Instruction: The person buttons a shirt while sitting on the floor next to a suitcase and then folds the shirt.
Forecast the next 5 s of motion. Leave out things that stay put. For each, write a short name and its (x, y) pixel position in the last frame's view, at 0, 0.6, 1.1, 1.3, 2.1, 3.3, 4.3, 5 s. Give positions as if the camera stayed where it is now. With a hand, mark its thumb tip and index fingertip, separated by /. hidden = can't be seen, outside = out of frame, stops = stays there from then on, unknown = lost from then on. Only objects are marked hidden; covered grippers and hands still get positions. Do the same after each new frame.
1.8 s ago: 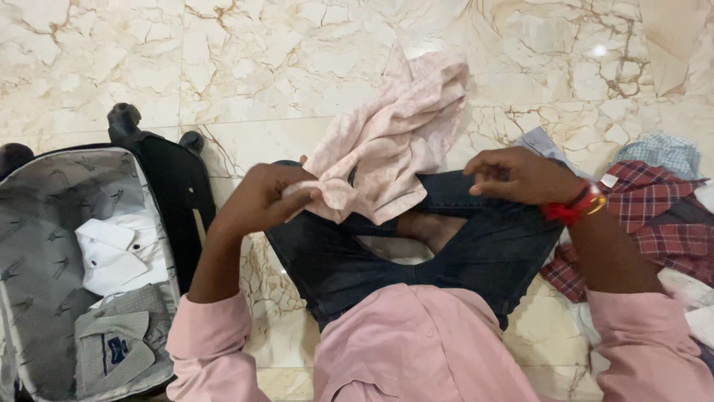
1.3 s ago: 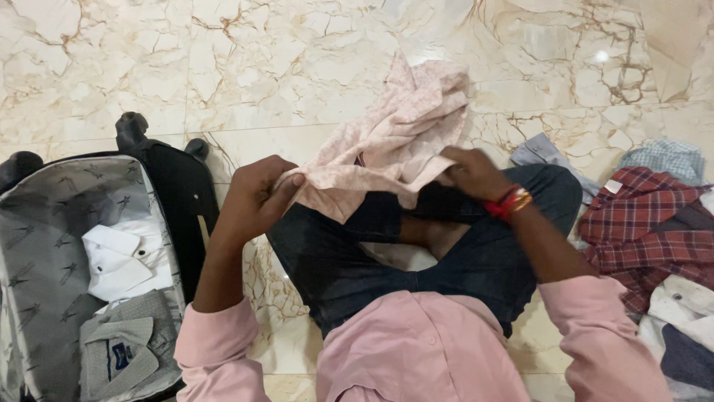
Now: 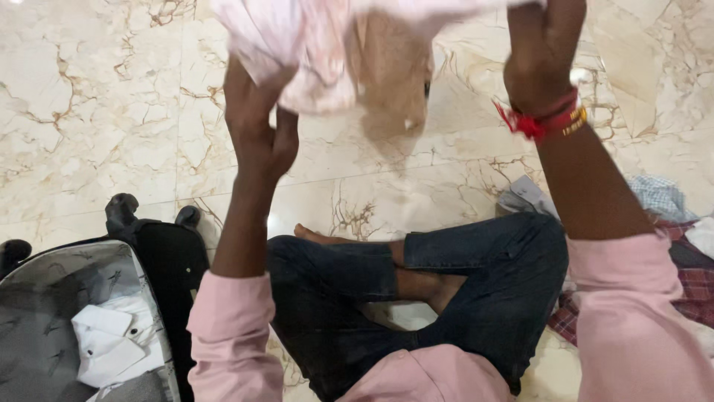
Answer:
pink floral shirt: (363, 45) (376, 106) (366, 113) (354, 120) (354, 128) (361, 132) stops
left hand: (289, 91)/(294, 69) (331, 184)/(326, 182) (350, 199)/(353, 177) (361, 218)/(366, 193) (345, 201)/(333, 180) (373, 204)/(365, 201) (390, 215)/(386, 214) (390, 216)/(387, 215)
right hand: (517, 8)/(504, 0) (461, 165)/(458, 156) (416, 173)/(403, 169) (389, 230)/(382, 229) (463, 174)/(458, 170) (414, 203)/(419, 196) (396, 223)/(396, 217) (395, 226)/(395, 220)

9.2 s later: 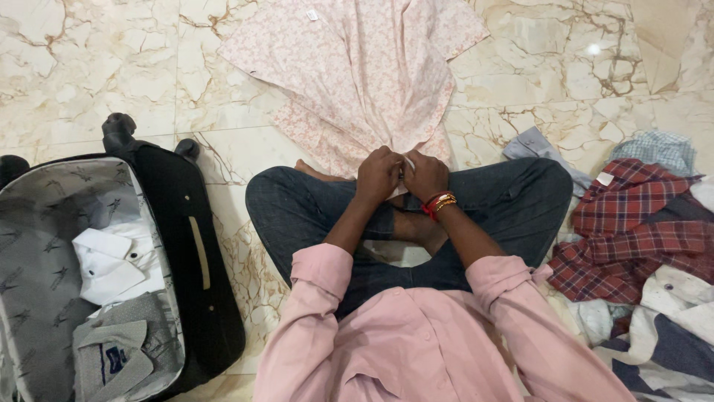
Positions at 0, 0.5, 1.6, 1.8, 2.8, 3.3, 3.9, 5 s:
pink floral shirt: (368, 70) (368, 66) (369, 69) (370, 70) (369, 69) (371, 46) (359, 52) (388, 125)
left hand: (399, 163)/(401, 161) (396, 156)/(398, 154) (397, 162)/(395, 157) (397, 159)/(396, 152) (362, 157)/(360, 155) (354, 104)/(343, 82) (327, 131)/(325, 128) (221, 53)/(222, 38)
right hand: (404, 162)/(408, 160) (399, 156)/(406, 152) (401, 160)/(405, 156) (401, 160)/(405, 155) (432, 164)/(436, 159) (435, 95)/(446, 78) (422, 119)/(441, 115) (542, 41)/(544, 42)

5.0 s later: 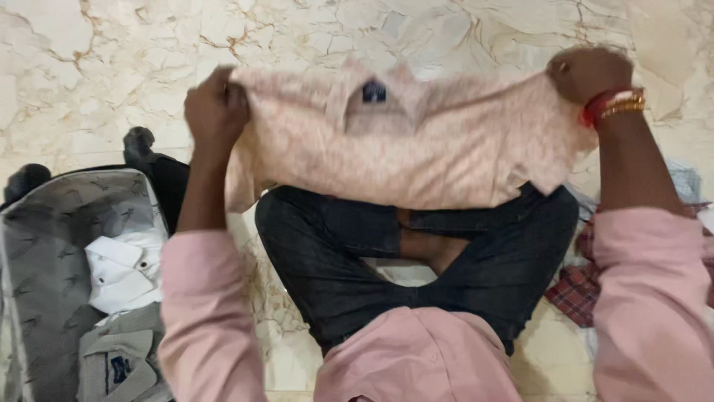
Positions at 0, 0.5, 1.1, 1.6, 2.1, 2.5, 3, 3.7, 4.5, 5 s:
pink floral shirt: (396, 151) (401, 15) (385, 99) (400, 160) (397, 150) stops
left hand: (235, 82)/(236, 67) outside (274, 175)/(277, 158) (268, 241)/(284, 231) (389, 197)/(394, 195) (378, 217)/(391, 211) (386, 183)/(389, 181) (378, 188)/(372, 185) (371, 207)/(375, 206) (391, 194)/(387, 195)
right hand: (550, 70)/(552, 70) (678, 58)/(665, 56) (541, 159)/(540, 151) (593, 226)/(582, 216) (408, 190)/(405, 190) (412, 207)/(412, 204) (414, 186)/(411, 186) (438, 166)/(436, 168) (410, 212)/(410, 211) (406, 182)/(405, 182)

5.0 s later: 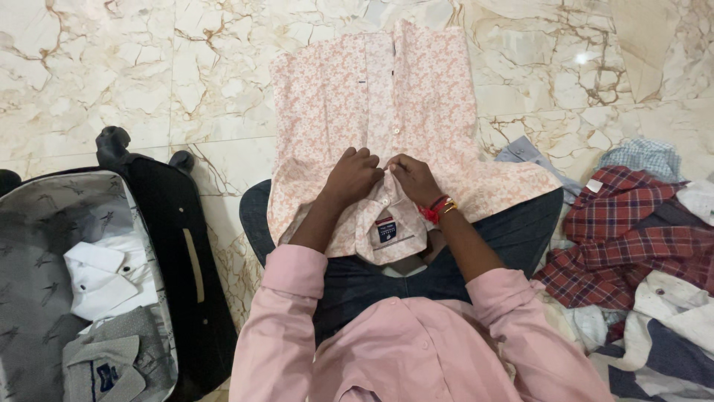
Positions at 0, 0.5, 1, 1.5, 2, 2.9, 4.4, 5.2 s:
left hand: (376, 180)/(373, 181) (381, 172)/(384, 169) (389, 170)/(389, 162) (388, 168)/(381, 164) (385, 173)/(388, 169) stops

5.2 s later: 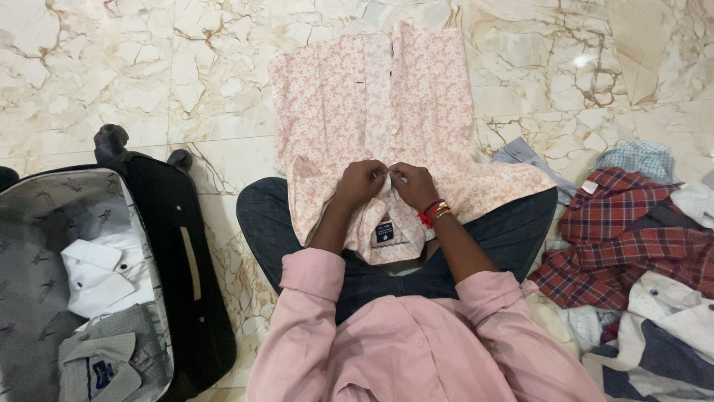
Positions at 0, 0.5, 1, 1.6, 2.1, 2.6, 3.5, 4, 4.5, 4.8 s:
left hand: (382, 177)/(385, 170) (382, 176)/(384, 170) (382, 177)/(384, 172) (381, 175)/(381, 173) (378, 189)/(372, 190) (383, 190)/(393, 180) (373, 169)/(374, 167) (364, 161)/(365, 160) (365, 163)/(361, 166) (360, 170)/(347, 166)
right hand: (391, 176)/(390, 170) (390, 174)/(392, 172) (390, 175)/(392, 172) (389, 177)/(390, 174) (387, 194)/(389, 189) (396, 202)/(397, 194) (395, 182)/(396, 184) (394, 166)/(395, 165) (397, 157)/(397, 154) (392, 169)/(390, 164)

